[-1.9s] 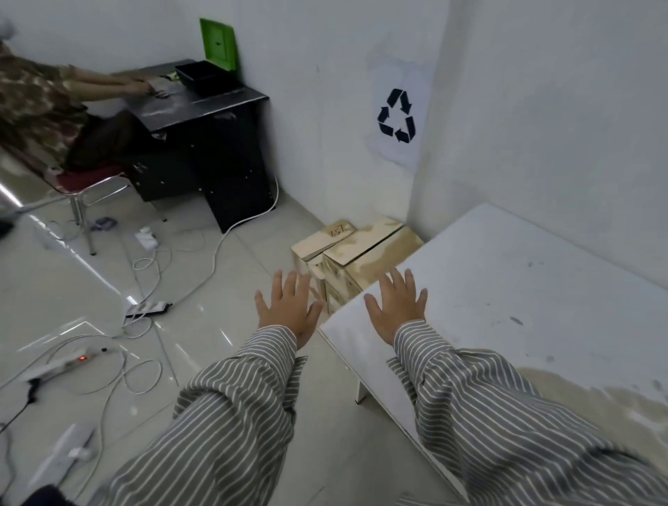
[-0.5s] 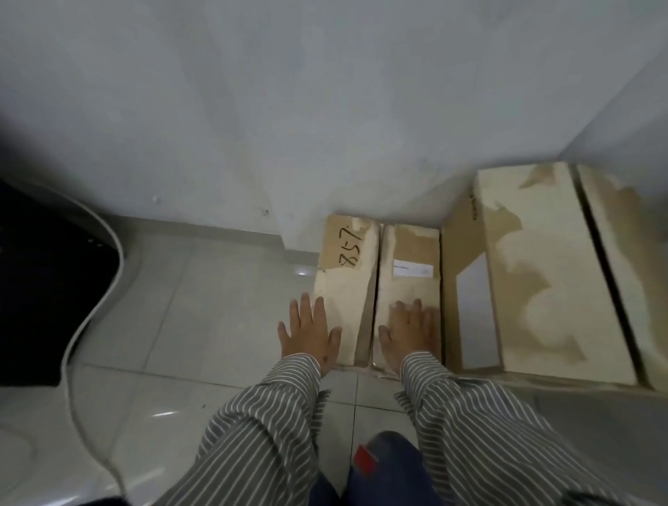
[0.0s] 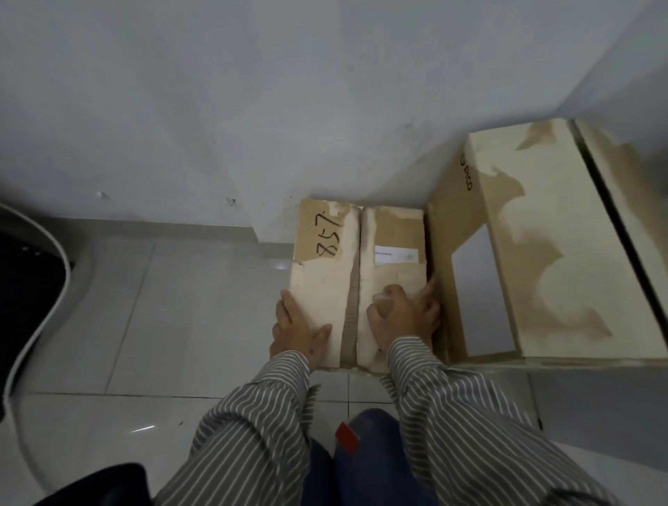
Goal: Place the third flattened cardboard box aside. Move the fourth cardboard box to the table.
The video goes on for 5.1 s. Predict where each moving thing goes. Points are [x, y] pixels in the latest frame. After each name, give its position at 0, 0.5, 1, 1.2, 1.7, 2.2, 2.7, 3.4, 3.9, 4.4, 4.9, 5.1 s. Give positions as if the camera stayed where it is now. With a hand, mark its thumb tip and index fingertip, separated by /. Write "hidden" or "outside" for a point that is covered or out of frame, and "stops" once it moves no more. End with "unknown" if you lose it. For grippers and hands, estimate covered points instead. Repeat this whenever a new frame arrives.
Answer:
cardboard box marked 857: [358, 284] [336, 274] hidden hidden hidden hidden hidden hidden hidden hidden hidden hidden
left hand: [328, 324]/[282, 289] [278, 306]/[235, 269] unknown

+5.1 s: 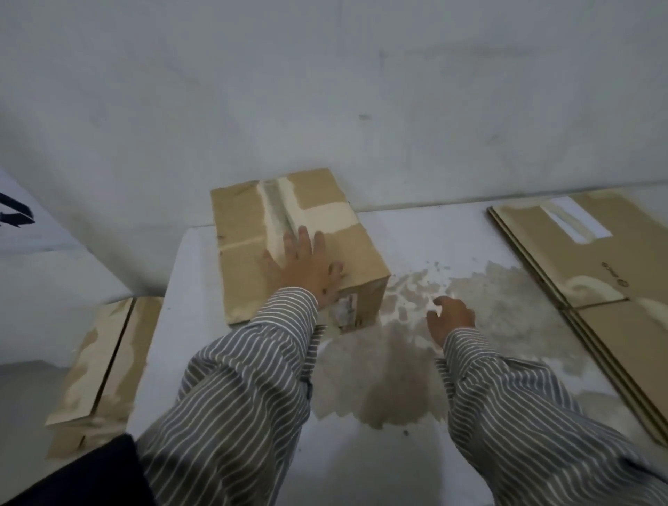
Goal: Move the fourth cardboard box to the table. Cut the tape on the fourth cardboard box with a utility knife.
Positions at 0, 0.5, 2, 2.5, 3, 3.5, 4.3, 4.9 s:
green utility knife: hidden [439, 323] [262, 171] [263, 181] [267, 198] [285, 241] [310, 300] [315, 309]
left hand: [335, 258]/[315, 228] [342, 263]/[314, 236] [263, 200]/[251, 180] [264, 201]/[250, 179] [270, 219]/[256, 197] [275, 237]/[260, 214] [285, 278]/[273, 249] [278, 281]/[268, 251]
right hand: [429, 307]/[435, 301] [449, 329]/[447, 329] [277, 179]/[277, 182] [280, 184]/[282, 189] [284, 201]/[281, 204] [300, 239]/[296, 242] [320, 293]/[315, 296] [323, 297]/[320, 299]

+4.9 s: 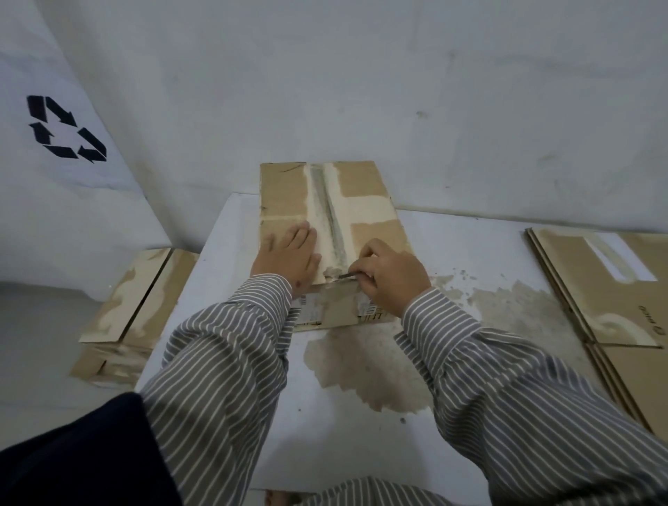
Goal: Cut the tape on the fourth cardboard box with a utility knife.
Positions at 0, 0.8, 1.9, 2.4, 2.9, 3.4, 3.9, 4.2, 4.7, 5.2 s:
cardboard box marked 857: [332, 240] [332, 240] [303, 248] [280, 255] [287, 251] [287, 251] [287, 251] [287, 251] [298, 257] [351, 251]
green utility knife: [349, 276] [365, 276] [388, 186] [419, 248] [376, 216] [401, 250] [419, 272] [429, 286] [435, 378] [446, 391]
left hand: [314, 251]/[311, 223] [313, 252]/[311, 223] [347, 250]/[314, 214] [359, 234]/[345, 203] [359, 234]/[345, 202] [360, 235]/[347, 204] [371, 242]/[363, 209] [371, 240]/[359, 213] [403, 273]/[368, 225] [360, 307]/[388, 261]
right hand: [355, 273]/[351, 274] [364, 261]/[363, 263] [395, 187]/[390, 191] [395, 234]/[396, 237] [367, 215]/[374, 220] [381, 245]/[376, 242] [400, 264]/[395, 259] [409, 280]/[405, 275] [428, 383]/[422, 379] [438, 287]/[445, 275]

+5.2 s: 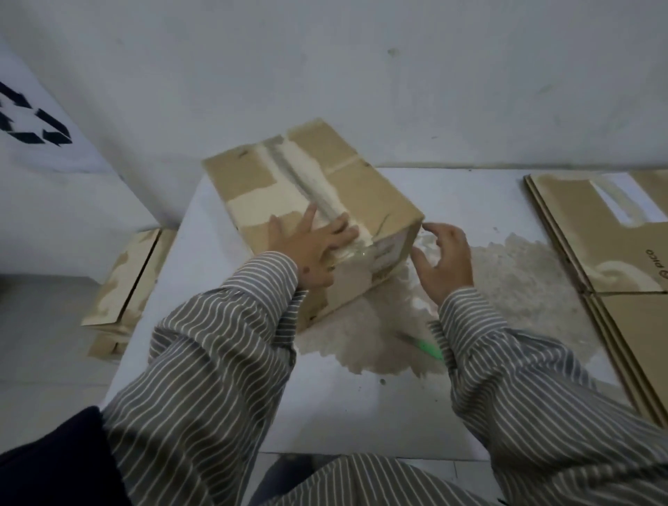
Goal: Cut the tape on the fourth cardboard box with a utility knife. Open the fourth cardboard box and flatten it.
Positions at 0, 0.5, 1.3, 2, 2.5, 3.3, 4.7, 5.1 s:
cardboard box marked 857: [315, 214] [297, 227] [242, 264] [234, 283] [230, 284] [203, 282] [257, 268] [259, 261]
left hand: [329, 272]/[357, 222] [305, 272]/[293, 217] [228, 336]/[251, 256] [204, 352]/[247, 268] [169, 298]/[166, 229] [139, 286]/[134, 250] [189, 249]/[153, 215] [133, 246]/[121, 245]
right hand: [412, 246]/[421, 233] [326, 257]/[340, 245] [278, 307]/[302, 279] [416, 282]/[449, 239] [277, 290]/[301, 246] [152, 266]/[222, 268] [241, 176]/[270, 157] [139, 229]/[161, 194]

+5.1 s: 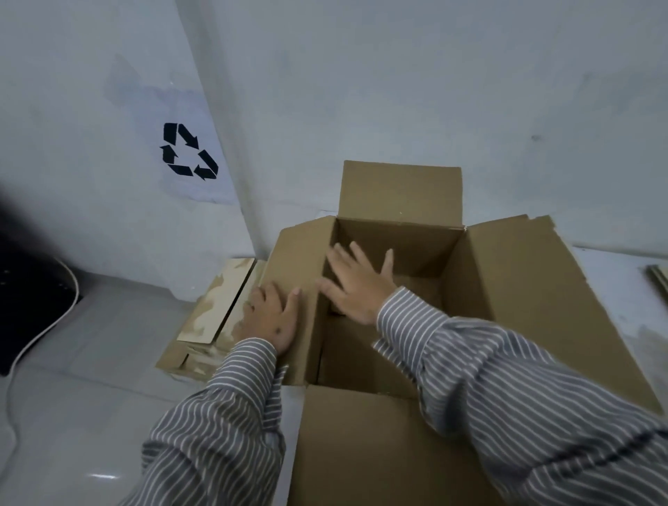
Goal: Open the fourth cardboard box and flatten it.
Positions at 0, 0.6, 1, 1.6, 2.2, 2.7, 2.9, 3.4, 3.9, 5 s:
cardboard box marked 857: [402, 318] [404, 315] [436, 303] [474, 307] [483, 311] [490, 314] [484, 317] [424, 327] [416, 326] [407, 304]
left hand: [295, 287]/[271, 281] [300, 303]/[315, 291] [363, 231]/[377, 224] [355, 288]/[358, 317] [328, 221]/[386, 211] [481, 275]/[442, 211] [454, 249]/[440, 203] [453, 282]/[442, 221] [408, 303]/[376, 235] [363, 293]/[296, 234]
right hand: [316, 275]/[327, 243] [306, 264]/[317, 243] [383, 259]/[388, 222] [452, 263]/[447, 219] [489, 229]/[504, 186] [495, 242]/[501, 197] [493, 238]/[492, 193] [451, 257]/[462, 209] [458, 243]/[470, 197] [437, 220]/[451, 176]

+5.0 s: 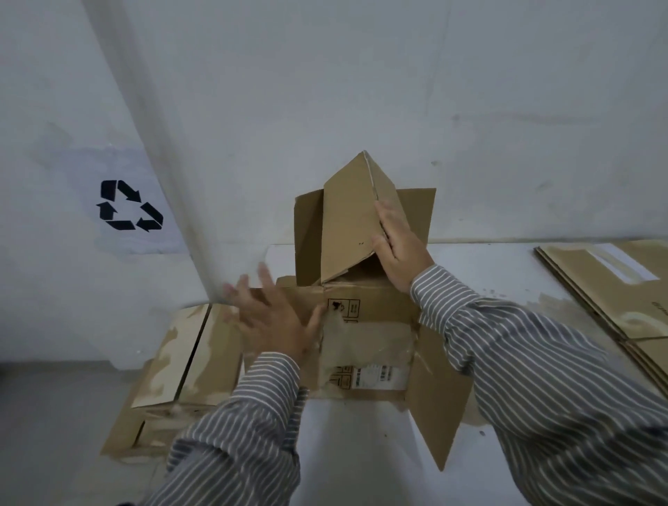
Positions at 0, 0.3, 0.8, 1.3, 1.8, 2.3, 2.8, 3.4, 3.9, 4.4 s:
cardboard box marked 857: [363, 303] [366, 296] [369, 288] [359, 335] stops
left hand: [325, 302]/[259, 260] [375, 344]/[375, 283] [377, 292]/[359, 261] [355, 324]/[339, 301] [349, 299]/[336, 278] [353, 345]/[334, 321] [354, 367]/[335, 339] [353, 319]/[337, 296] [349, 279]/[335, 261] [304, 302]/[283, 289]
right hand: [373, 230]/[377, 196] [366, 233]/[370, 202] [377, 274]/[373, 251] [369, 318]/[367, 301] [361, 294]/[363, 277] [361, 329]/[361, 309] [373, 355]/[376, 337] [376, 316]/[379, 299] [360, 279]/[366, 261] [396, 299]/[416, 285]

